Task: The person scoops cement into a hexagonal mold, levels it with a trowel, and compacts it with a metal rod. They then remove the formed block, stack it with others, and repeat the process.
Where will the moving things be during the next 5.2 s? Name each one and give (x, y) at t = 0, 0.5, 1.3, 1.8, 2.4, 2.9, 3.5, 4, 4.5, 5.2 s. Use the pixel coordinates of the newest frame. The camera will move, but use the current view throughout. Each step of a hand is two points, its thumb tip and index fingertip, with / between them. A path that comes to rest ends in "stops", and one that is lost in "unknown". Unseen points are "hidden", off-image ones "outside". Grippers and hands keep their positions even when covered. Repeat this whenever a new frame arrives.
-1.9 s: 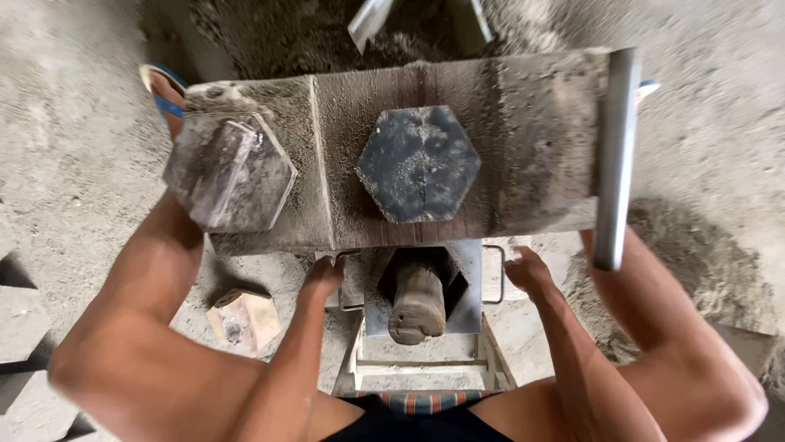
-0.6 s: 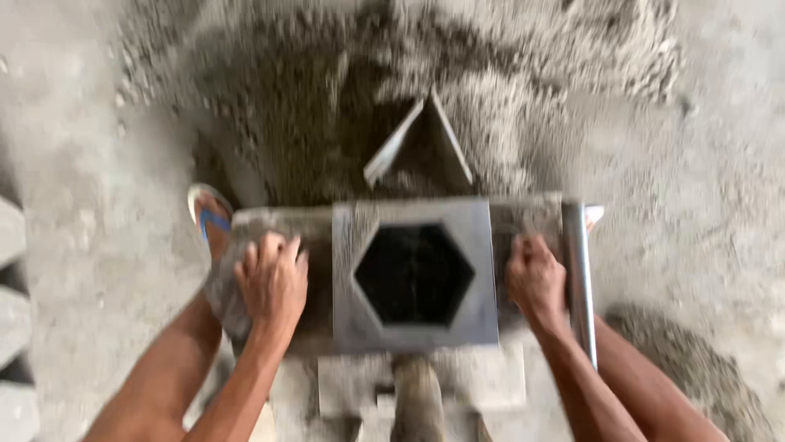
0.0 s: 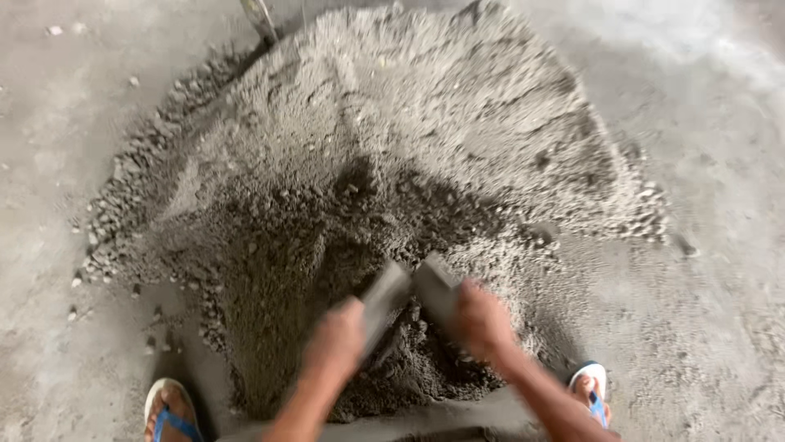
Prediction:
metal scooping plate: (381, 304) (331, 253) (344, 319) (328, 370) outside outside outside (352, 311) (335, 323) outside
metal scooping plate: (439, 295) (400, 238) (440, 314) (497, 315) outside outside outside (408, 351) (382, 386) outside
left hand: (364, 322)/(359, 326) (328, 280)/(326, 286) (340, 353)/(334, 340) (325, 437)/(329, 402) outside outside outside (330, 347)/(336, 324) (323, 354)/(325, 329) outside
right hand: (439, 297)/(453, 311) (413, 250)/(416, 255) (441, 330)/(435, 342) (492, 364)/(476, 362) outside outside outside (432, 355)/(430, 356) (401, 394)/(408, 389) outside

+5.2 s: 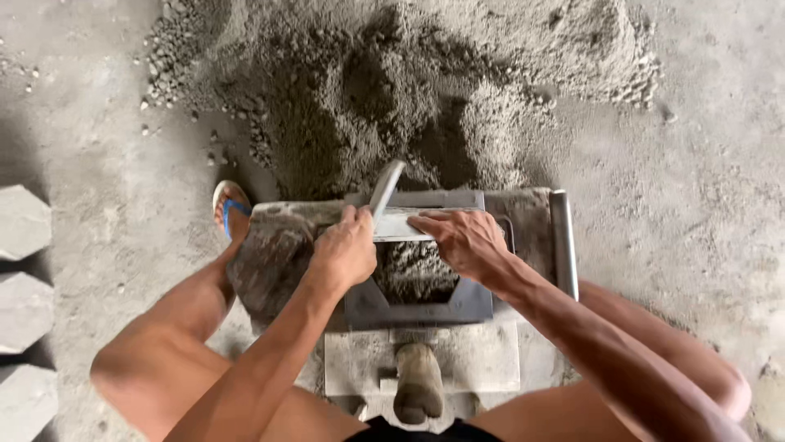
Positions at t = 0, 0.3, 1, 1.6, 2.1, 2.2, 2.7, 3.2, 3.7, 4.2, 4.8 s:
metal scooping plate: (384, 194) (387, 220) (427, 226) (396, 227) (351, 145) (378, 121) (393, 144) stops
metal scooping plate: (407, 225) (455, 202) (426, 273) (434, 231) (518, 164) (481, 124) (459, 137) stops
light wooden hexagonal tamper: hidden hidden hidden hidden (251, 408) (251, 408) (251, 408) (251, 408) (251, 408) (251, 408) (230, 403)
left hand: (365, 242)/(362, 215) (376, 274)/(371, 245) (394, 233)/(412, 222) (399, 279)/(390, 252) (337, 170)/(338, 153) (358, 147)/(359, 126) (350, 158)/(343, 169) (319, 222)/(327, 226) (322, 254)/(312, 245) (123, 342)/(109, 329) (226, 404)/(197, 396)
right hand: (435, 220)/(411, 222) (477, 238)/(471, 214) (464, 264)/(451, 258) (447, 276)/(441, 256) (506, 167)/(518, 167) (494, 135)/(496, 132) (503, 147)/(507, 154) (510, 245)/(511, 240) (399, 229)/(395, 217) (103, 347)/(116, 354) (119, 390)/(148, 399)

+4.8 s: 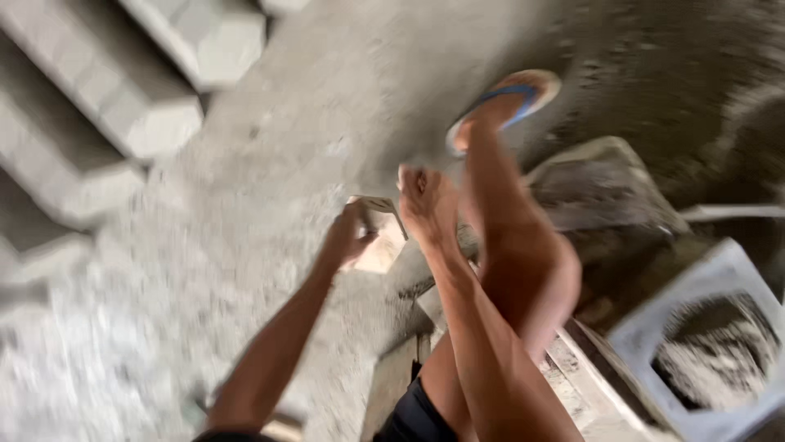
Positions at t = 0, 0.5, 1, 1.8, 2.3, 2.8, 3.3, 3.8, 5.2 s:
light wooden hexagonal tamper: (373, 235) outside (780, 386) (768, 365) (725, 348) (726, 349) (722, 347) (714, 350) (376, 259)
left hand: (381, 236)/(365, 205) outside outside (755, 392)/outside (716, 349)/(773, 329) (720, 350)/(773, 332) (749, 355)/outside (770, 413)/outside (405, 221)/(399, 183)
right hand: (402, 166)/(402, 195) outside outside outside outside outside outside outside (425, 205)/(419, 166)

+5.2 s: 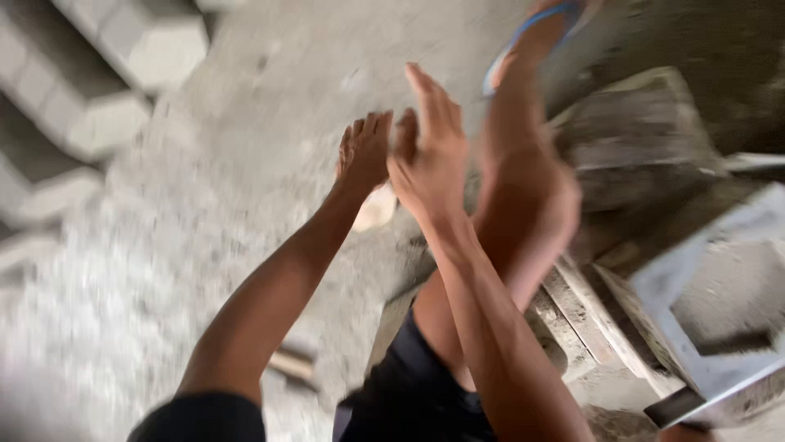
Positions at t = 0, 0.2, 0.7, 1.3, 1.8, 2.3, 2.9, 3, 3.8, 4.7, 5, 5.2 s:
light wooden hexagonal tamper: (373, 204) (391, 205) stops
left hand: (400, 158)/(392, 118) (700, 57)/outside (783, 251)/outside outside outside outside outside outside (778, 208)/outside outside outside outside
right hand: (415, 114)/(408, 67) (780, 262)/outside outside outside outside outside outside outside outside outside outside outside

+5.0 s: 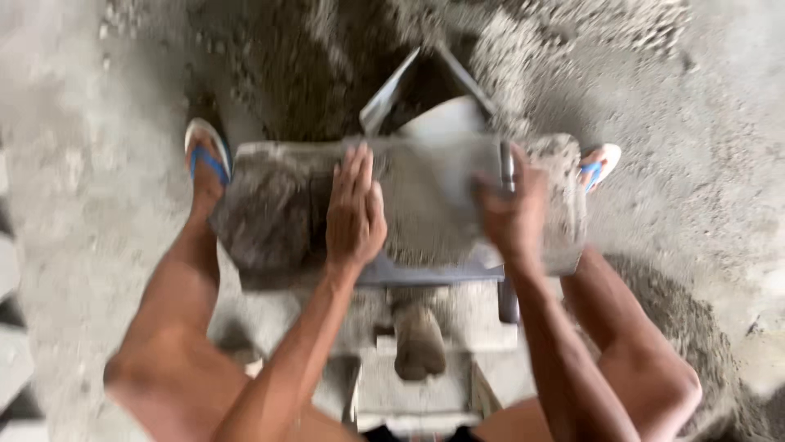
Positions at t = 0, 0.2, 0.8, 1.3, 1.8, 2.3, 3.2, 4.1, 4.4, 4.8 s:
dark hexagonal press plate with handle: (263, 217) (263, 217) (263, 217) (263, 217) (263, 217) (263, 217) (263, 217) (247, 237) (297, 227) (437, 232)
shiny metal rod: (508, 233) (508, 233) (508, 233) (508, 233) (508, 233) (508, 233) (508, 233) (508, 233) (523, 255) (513, 255)
flat rectangular metal trowel blade: (456, 178) (480, 148) (609, 222) (386, 233) outside (723, 414) hidden hidden hidden hidden
left hand: (374, 188)/(372, 153) (376, 186)/(374, 150) (474, 194)/(472, 142) (358, 198)/(387, 161) outside outside/(764, 375) (201, 283)/(142, 267) (278, 223)/(231, 209) (327, 230)/(293, 208) (485, 256)/(459, 230)
right hand: (473, 176)/(510, 145) (501, 149)/(510, 136) (623, 244)/(640, 226) (402, 241)/(407, 227) outside (719, 425)/(728, 405) (224, 279)/(203, 255) (554, 269)/(549, 261) stops

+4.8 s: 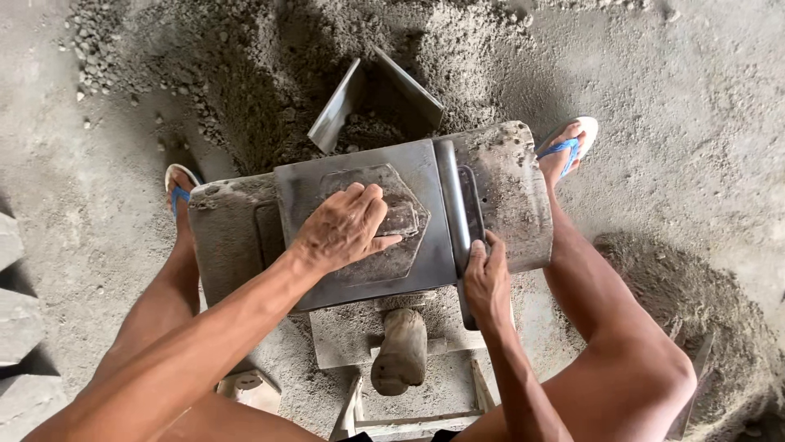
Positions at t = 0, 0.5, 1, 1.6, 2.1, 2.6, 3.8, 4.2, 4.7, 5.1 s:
dark hexagonal press plate with handle: (373, 222) (379, 228) (252, 349) (222, 322) (215, 325) (227, 344) (236, 349) (226, 343) (222, 331) (212, 333)
shiny metal rod: (459, 233) (462, 240) (384, 205) (340, 262) (364, 275) (381, 275) (392, 281) (371, 284) (373, 285) (388, 298)
left hand: (399, 239)/(371, 218) (398, 232)/(381, 194) (379, 260)/(356, 198) (365, 293)/(310, 209) (364, 291)/(302, 208) stops
right hand: (482, 242)/(482, 234) (476, 255)/(477, 238) (373, 230)/(394, 199) (319, 311)/(343, 259) (340, 240)/(354, 283) (355, 251)/(372, 286) (378, 255)/(379, 284) (343, 267)/(366, 297) (348, 275)/(370, 294) (377, 273)/(384, 309)

